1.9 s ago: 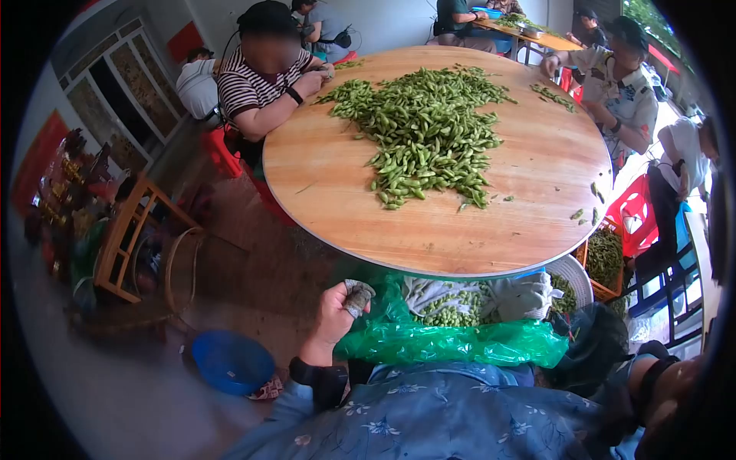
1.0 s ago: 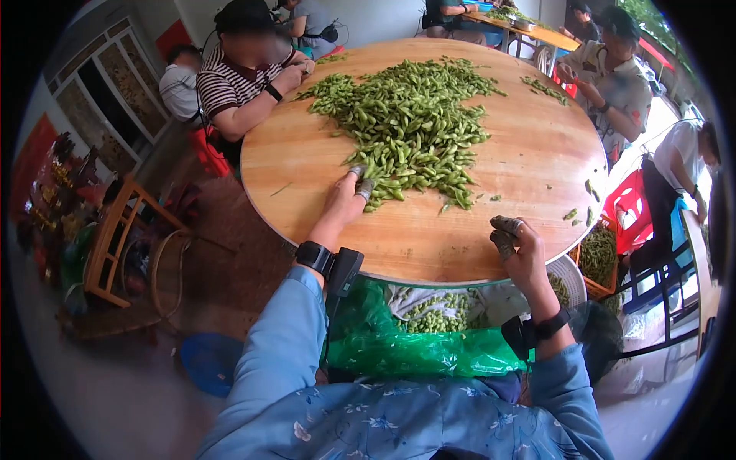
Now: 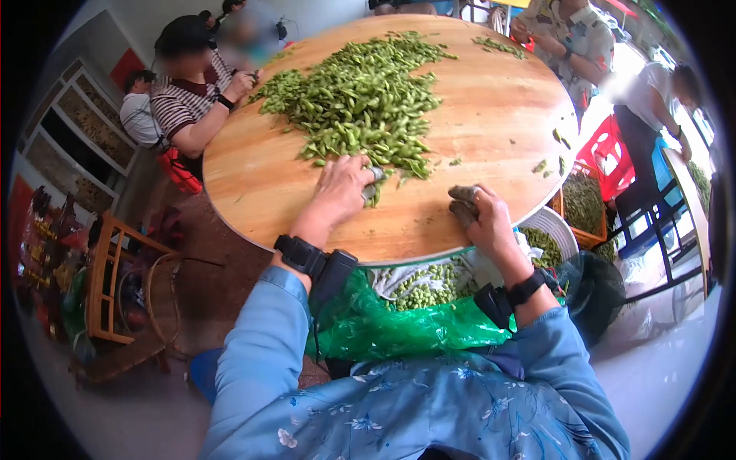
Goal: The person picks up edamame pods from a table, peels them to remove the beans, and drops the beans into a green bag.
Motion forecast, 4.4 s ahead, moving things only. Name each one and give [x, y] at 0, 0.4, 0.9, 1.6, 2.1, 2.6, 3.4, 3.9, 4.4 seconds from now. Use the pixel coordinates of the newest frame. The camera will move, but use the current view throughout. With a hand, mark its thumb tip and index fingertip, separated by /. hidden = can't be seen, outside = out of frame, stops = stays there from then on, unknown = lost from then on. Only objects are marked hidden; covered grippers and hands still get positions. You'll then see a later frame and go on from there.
handful of green edamame pods: [373, 186] [374, 187] [357, 190] stops
green edamame pod: hidden hidden [428, 242] [429, 261] [445, 268] [437, 275] [433, 276] [437, 273] [438, 268]
left hand: [368, 185]/[375, 178] [364, 172]/[364, 164] [418, 249]/[413, 239] [420, 275]/[419, 263] [423, 288]/[425, 275] [406, 295]/[407, 291] [420, 288]/[421, 274] [422, 277]/[435, 275] [427, 285]/[423, 271]
right hand: [456, 206]/[456, 194] [457, 206]/[456, 195] [456, 246]/[441, 226] [451, 267]/[442, 253] [464, 271]/[453, 265] [450, 275]/[445, 274] [447, 275]/[437, 271] [449, 277]/[440, 269] [445, 272]/[445, 273]

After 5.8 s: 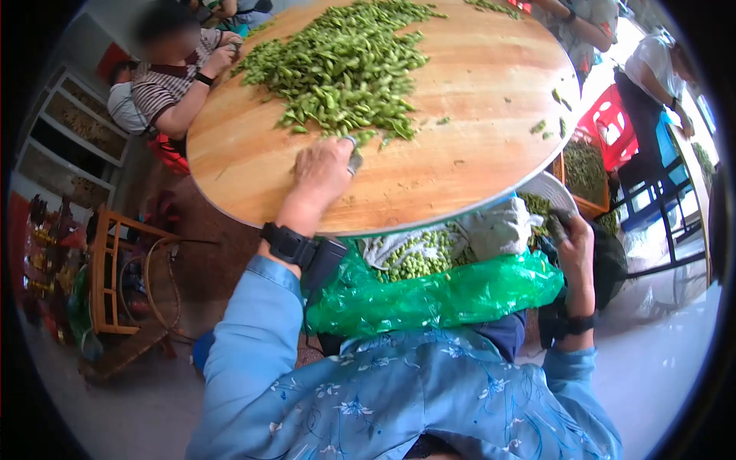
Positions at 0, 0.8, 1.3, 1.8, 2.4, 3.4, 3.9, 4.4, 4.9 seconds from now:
handful of green edamame pods: [354, 139] [340, 146] [354, 131] [354, 135] [358, 141] [322, 160] stops
left hand: [356, 157]/[345, 153] [330, 170]/[337, 161] [345, 150]/[342, 146] [343, 157]/[341, 153] [342, 156]/[342, 154] [421, 245]/[420, 231] [425, 243]/[421, 235] [409, 247]/[410, 231] [406, 228]/[429, 240]
right hand: [552, 222]/[552, 212] [522, 223]/[521, 212] [510, 233]/[508, 218] [488, 239]/[484, 220] [466, 236]/[464, 220] [450, 231]/[436, 231] [447, 235]/[440, 232] stops

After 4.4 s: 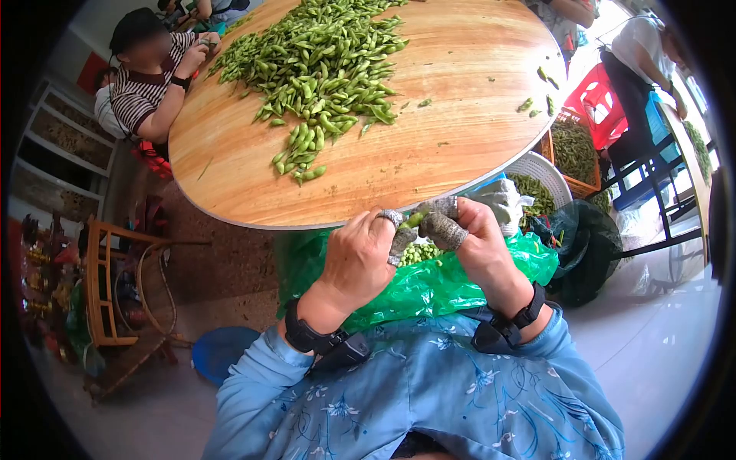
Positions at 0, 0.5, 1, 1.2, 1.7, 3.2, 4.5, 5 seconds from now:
green edamame pod: [315, 172] [315, 172] [315, 172] [315, 172] [315, 172] [406, 225] stops
left hand: [394, 236]/[395, 218] [389, 216]/[415, 227] [407, 234]/[408, 237] [408, 231]/[412, 229] [414, 255]/[415, 223] [392, 239]/[391, 217] [398, 242]/[410, 237] [397, 251]/[393, 239]
right hand: [427, 224]/[420, 219] [433, 223]/[422, 215] [428, 231]/[420, 227] [419, 236]/[416, 232] [499, 194]/[496, 190] [431, 224]/[415, 223] [428, 226]/[414, 224] [425, 232]/[413, 231]

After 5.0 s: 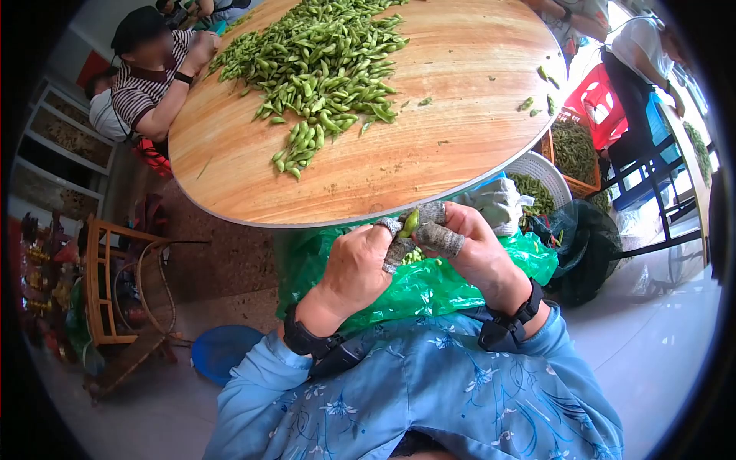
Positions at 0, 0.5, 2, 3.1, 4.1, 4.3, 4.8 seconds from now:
green edamame pod: hidden hidden hidden [390, 221] [404, 226] stops
left hand: [396, 250]/[393, 237] [396, 229]/[407, 232] [401, 243]/[406, 222] [381, 228]/[376, 212] [395, 235]/[394, 217] [405, 237]/[404, 225] [397, 236]/[398, 230]
right hand: [425, 231]/[412, 229] [414, 239]/[409, 228] [423, 242]/[423, 231] [407, 229]/[394, 225] [418, 225]/[412, 225] [416, 230]/[411, 227] [415, 249]/[415, 241]

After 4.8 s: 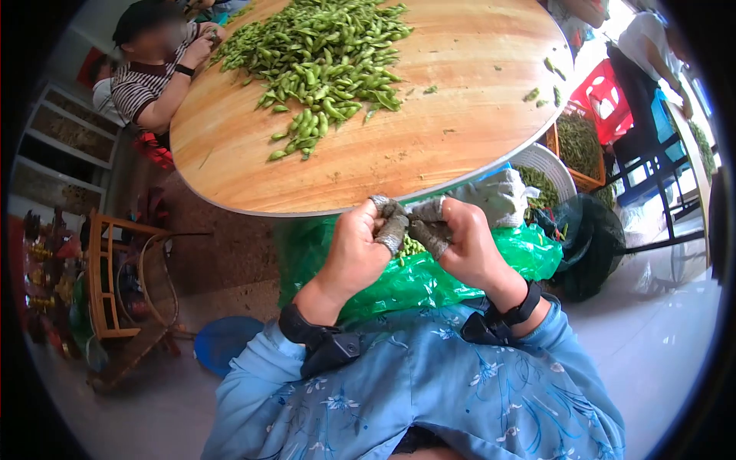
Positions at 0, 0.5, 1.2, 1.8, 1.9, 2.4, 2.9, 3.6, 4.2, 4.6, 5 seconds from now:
green edamame pod: [276, 155] [276, 155] [276, 155] [400, 209] [401, 211] [407, 217] [410, 211] [401, 225] hidden hidden hidden
green edamame pod: hidden hidden hidden hidden hidden hidden hidden hidden hidden [298, 156] [397, 212]
left hand: [402, 225]/[403, 219] [408, 240]/[412, 228] [269, 158]/[264, 150] [387, 219]/[389, 216] [389, 221]/[392, 218] [396, 227]/[400, 229] [410, 225]/[409, 214] [400, 230]/[412, 213] [287, 152]/[280, 143] [292, 161]/[297, 159] [383, 210]/[390, 215]
right hand: [420, 239]/[420, 230] [433, 238]/[432, 230] [534, 189]/[527, 184] [422, 214]/[410, 213] [421, 214]/[411, 214] [417, 217]/[409, 216] [423, 217]/[415, 213] [425, 238]/[427, 230] [539, 191]/[535, 182] [433, 211]/[423, 199] [417, 213]/[404, 212]

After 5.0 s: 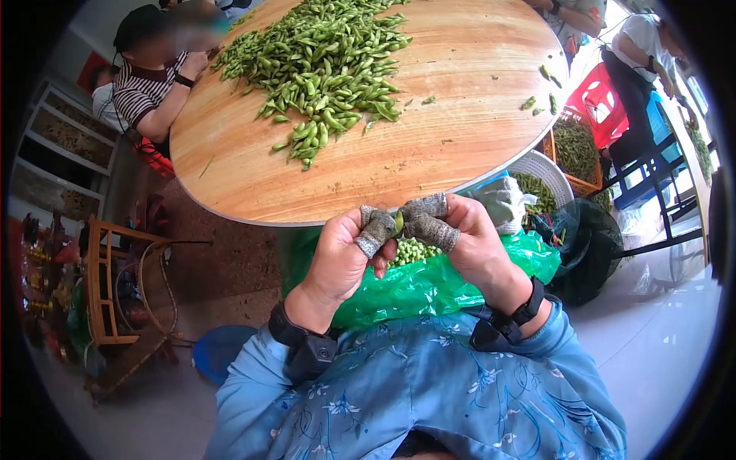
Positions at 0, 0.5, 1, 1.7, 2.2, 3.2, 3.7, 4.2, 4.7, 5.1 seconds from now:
green edamame pod: [278, 146] [278, 146] [278, 146] [278, 146] [278, 146] [278, 146] [278, 146] [280, 144] [337, 182] [409, 232]
left hand: [384, 221]/[391, 225] [394, 229]/[397, 231] [406, 239]/[402, 224] [402, 239]/[400, 234] [402, 240]/[407, 230] [399, 239]/[407, 221] [413, 268]/[415, 224] [275, 151]/[274, 138] [340, 189]/[335, 178] [404, 244]/[401, 226]
right hand: [418, 223]/[405, 222] [419, 227]/[412, 227] [420, 229]/[414, 225] [422, 233]/[415, 226] [420, 229]/[411, 227] [411, 238]/[410, 233] [546, 190]/[547, 188] [549, 198]/[542, 198] [460, 217]/[448, 210] [425, 235]/[411, 229]

